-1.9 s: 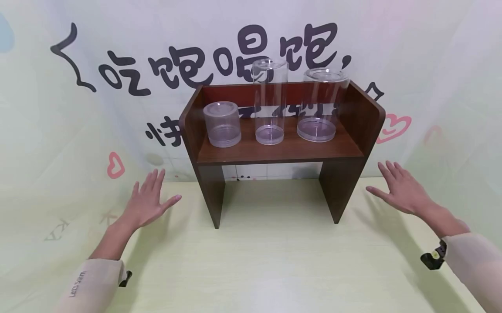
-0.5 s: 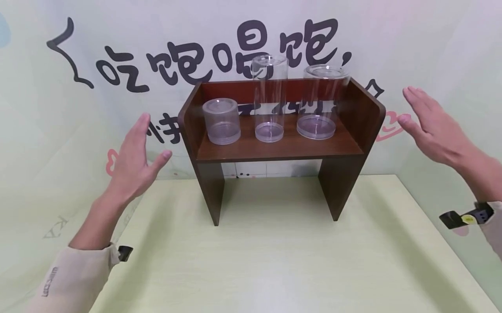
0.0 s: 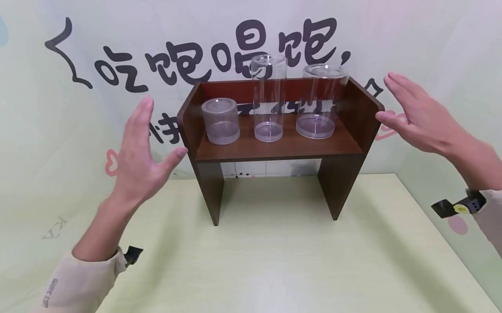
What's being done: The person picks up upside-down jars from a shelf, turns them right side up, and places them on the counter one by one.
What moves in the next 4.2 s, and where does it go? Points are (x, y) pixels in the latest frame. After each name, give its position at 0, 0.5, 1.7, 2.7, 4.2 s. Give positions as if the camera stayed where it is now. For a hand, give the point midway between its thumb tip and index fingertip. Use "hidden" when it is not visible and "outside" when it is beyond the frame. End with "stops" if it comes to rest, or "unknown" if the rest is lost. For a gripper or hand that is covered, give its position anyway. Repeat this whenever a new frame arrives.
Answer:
short frosted plastic jar: (221, 121) (221, 121) (221, 121) (223, 120) (232, 132)
left hand: (163, 123) (202, 127) (215, 113) (215, 108) (221, 123)
right hand: (375, 96) (354, 97) unknown

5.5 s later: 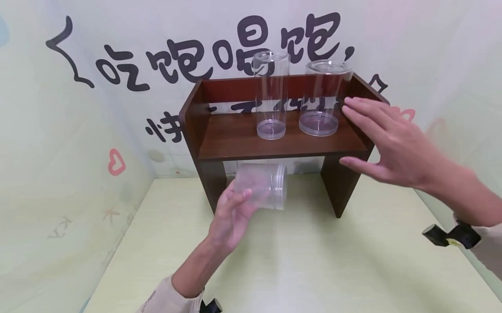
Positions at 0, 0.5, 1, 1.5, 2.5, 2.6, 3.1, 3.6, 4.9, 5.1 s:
short frosted plastic jar: (261, 186) (270, 189) (281, 192) (284, 196) (311, 212) (314, 215) (325, 223) (340, 230) (351, 231) (352, 231)
left hand: (246, 183) (252, 187) (261, 191) (261, 194) (217, 174) (212, 168) (195, 125) (196, 113) (201, 114) (202, 114)
right hand: (336, 136) (300, 179) (284, 192) (285, 194) (305, 207) (308, 209) (318, 217) (330, 224) (339, 220) (335, 215)

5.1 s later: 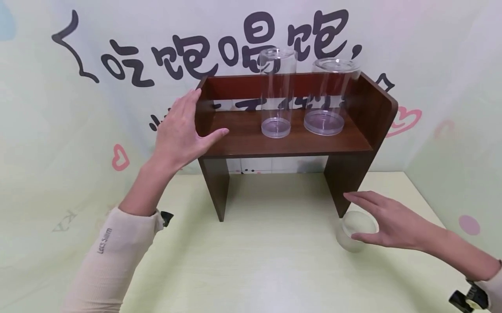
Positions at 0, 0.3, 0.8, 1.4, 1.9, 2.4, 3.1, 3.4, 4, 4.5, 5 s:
tall narrow clear jar: (277, 93) (277, 93) (277, 93) (277, 93) (277, 93) (277, 93) (275, 94) (280, 92) (302, 102) (320, 136) (318, 159)
right hand: (340, 215) (333, 196) (314, 146) (290, 118) (276, 100) (271, 76) (267, 73) (272, 72) (298, 88) (324, 118) (328, 144)

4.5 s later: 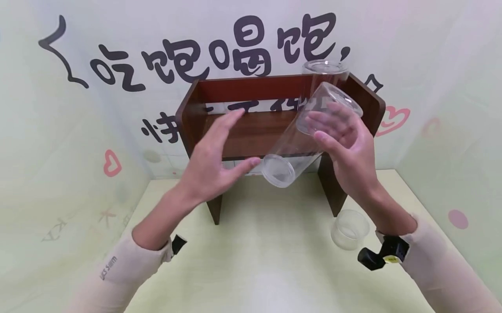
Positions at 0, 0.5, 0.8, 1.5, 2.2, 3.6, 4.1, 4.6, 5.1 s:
tall narrow clear jar: (310, 136) (309, 160) (305, 173) (296, 182) (273, 189) (241, 212) (231, 222) (222, 224) (222, 223)
left hand: (246, 137) (265, 175) (267, 186) (264, 197) (241, 200) (219, 208) (217, 215) (212, 215) (216, 208)
right hand: (314, 119) (318, 144) (315, 157) (310, 166) (316, 162) (346, 105) stops

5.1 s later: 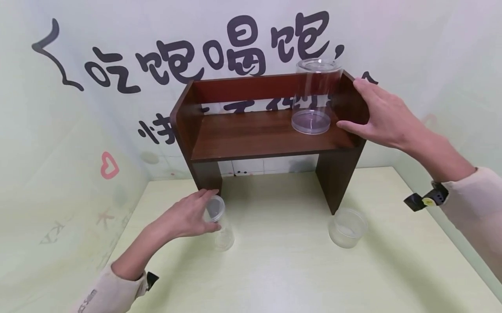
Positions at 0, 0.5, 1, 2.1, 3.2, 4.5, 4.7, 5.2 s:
tall narrow clear jar: (219, 223) (212, 236) stops
large wide clear jar: (315, 96) (315, 96) (315, 96) (315, 96) (313, 96) (308, 91) (305, 89) (299, 85)
left hand: (213, 208) (223, 204) (243, 167) (277, 81) (303, 71) (294, 70) (292, 68) (278, 67)

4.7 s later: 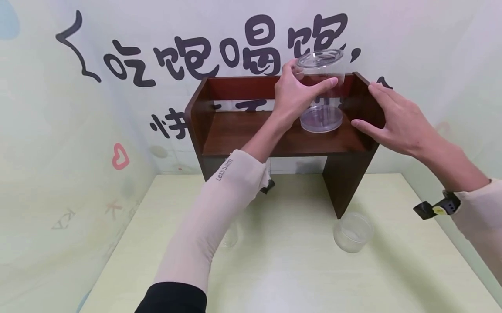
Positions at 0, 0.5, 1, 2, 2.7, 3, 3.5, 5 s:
large wide clear jar: (321, 90) (316, 86) (306, 99) (287, 141) (289, 165) (291, 168) (299, 170) (292, 224)
left hand: (308, 69) (295, 68) (276, 84) (243, 137) (250, 161) (253, 167) (222, 157) (208, 106)
right hand: (355, 102) (355, 104) (356, 113) (340, 144) (319, 166) (321, 169) (331, 167) (286, 212)

